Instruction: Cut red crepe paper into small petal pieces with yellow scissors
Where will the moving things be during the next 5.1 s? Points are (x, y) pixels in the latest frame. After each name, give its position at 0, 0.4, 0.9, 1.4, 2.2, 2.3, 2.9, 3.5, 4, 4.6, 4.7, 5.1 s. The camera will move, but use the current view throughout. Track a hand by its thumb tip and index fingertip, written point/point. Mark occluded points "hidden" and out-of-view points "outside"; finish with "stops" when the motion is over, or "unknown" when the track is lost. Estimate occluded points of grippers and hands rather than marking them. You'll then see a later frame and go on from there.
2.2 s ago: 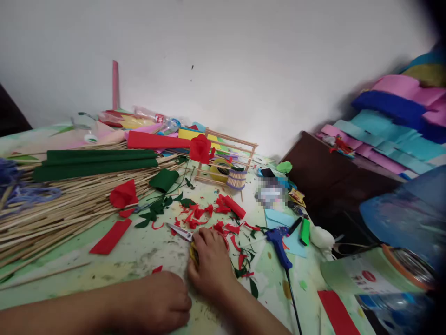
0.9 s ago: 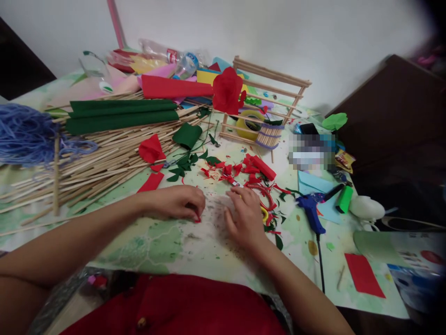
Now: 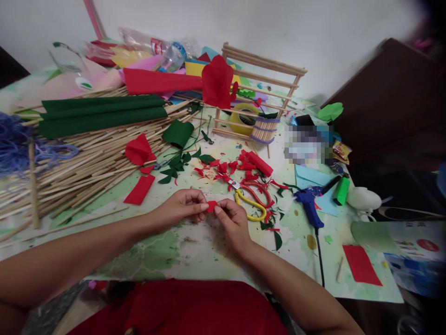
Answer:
small red crepe paper petal: (211, 207) (208, 208) (210, 208) (211, 207) (208, 216) (211, 213) (207, 209) (210, 211) (207, 217) (210, 212) stops
left hand: (210, 206)/(205, 209) (207, 210)/(203, 201) (208, 213)/(204, 211) (210, 211)/(207, 215) (209, 220)/(202, 222) (210, 218)/(203, 221) (210, 204)/(204, 209) (209, 212)/(205, 215) (208, 218)/(199, 220) (209, 218)/(200, 220) (209, 212)/(201, 214) (209, 210)/(202, 212)

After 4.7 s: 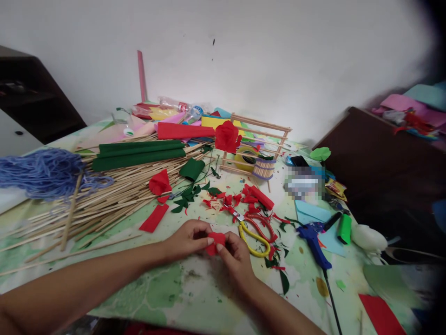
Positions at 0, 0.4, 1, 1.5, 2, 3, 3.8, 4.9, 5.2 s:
right hand: (217, 244)/(217, 249) (220, 243)/(220, 249) (222, 244)/(222, 251) (222, 243)/(220, 250) (221, 243)/(221, 248) (223, 241)/(224, 247) (225, 238)/(226, 246) (223, 238)/(224, 245) (220, 242)/(219, 248)

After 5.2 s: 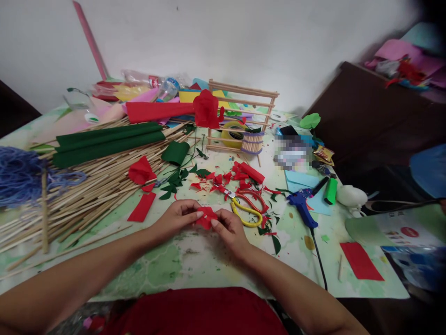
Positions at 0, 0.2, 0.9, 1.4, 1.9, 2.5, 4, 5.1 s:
small red crepe paper petal: (206, 217) (207, 222) (206, 222) (207, 222) (207, 221) (213, 213) (222, 206) (221, 204)
left hand: (205, 214)/(201, 217) (206, 218)/(203, 222) (207, 224)/(203, 228) (207, 222)/(203, 226) (207, 222)/(203, 226) (207, 217)/(203, 223) (210, 224)/(204, 230) (209, 222)/(204, 228)
right hand: (212, 220)/(212, 226) (212, 220)/(211, 226) (212, 220)/(211, 225) (213, 220)/(213, 225) (213, 220)/(213, 225) (220, 213)/(218, 218) (214, 223)/(212, 223) (222, 213)/(223, 214)

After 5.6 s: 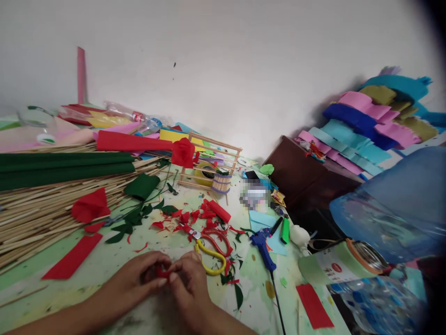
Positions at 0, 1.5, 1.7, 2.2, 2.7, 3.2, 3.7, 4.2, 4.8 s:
small red crepe paper petal: (163, 274) (160, 275) (163, 274) (164, 274) (167, 273) (165, 249) (144, 210) stops
cut red crepe paper piece: (91, 206) (91, 206) (91, 206) (91, 206) (91, 206) (91, 206) (98, 205) (105, 206) (112, 207)
left hand: (169, 279)/(172, 265) (165, 273)/(159, 284) (166, 273)/(162, 284) (165, 266)/(162, 278) (164, 271)/(158, 280) (158, 248)/(157, 256) (104, 191)/(104, 192) (103, 198)/(107, 190) (104, 198)/(114, 190)
right hand: (175, 276)/(170, 276) (168, 275)/(171, 272) (172, 271)/(172, 275) (175, 264)/(173, 276) (176, 262)/(173, 269) (185, 257)/(181, 260) (184, 259)/(179, 262) (184, 260)/(179, 265) (183, 262)/(178, 267)

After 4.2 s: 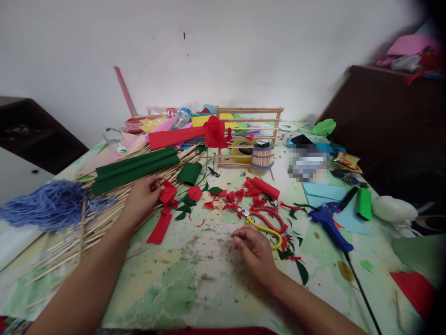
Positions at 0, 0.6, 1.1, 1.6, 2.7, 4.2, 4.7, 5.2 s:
cut red crepe paper piece: (167, 193) (172, 193) (176, 193) (171, 182) (183, 195) (229, 227) (223, 231) (223, 232)
left hand: (163, 187)/(165, 180) (164, 187)/(169, 180) (169, 194)/(177, 190) (166, 185)/(173, 182) (182, 196)/(187, 193) (224, 229)/(227, 209) (225, 236)/(224, 235) (221, 231)/(216, 241)
right hand: (236, 237)/(233, 240) (236, 239)/(232, 242) (235, 239)/(232, 242) (236, 239)/(231, 242) (236, 239)/(231, 242) (237, 227)/(236, 232) (232, 226)/(233, 230) (232, 227)/(233, 234)

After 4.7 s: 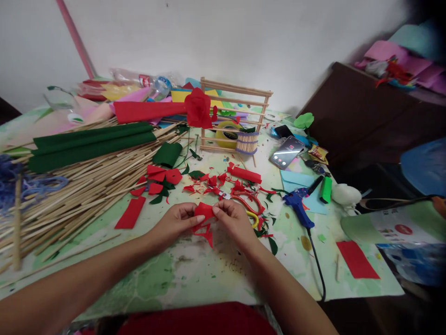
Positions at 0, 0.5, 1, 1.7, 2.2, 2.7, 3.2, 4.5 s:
cut red crepe paper piece: (203, 213) (203, 215) (204, 216) (196, 221) (203, 218) (199, 217) (202, 227) (198, 220)
left hand: (205, 218)/(205, 218) (202, 213)/(196, 224) (204, 216)/(196, 229) (198, 222)/(206, 210) (201, 223)/(201, 206) (203, 223)/(201, 207) (203, 231)/(206, 207) (197, 212)/(194, 188)
right hand: (213, 208)/(214, 213) (214, 210)/(214, 216) (207, 215)/(208, 220) (211, 221)/(202, 225) (222, 218)/(216, 206) (203, 221)/(207, 215) (208, 220)/(202, 206) (207, 220)/(210, 227)

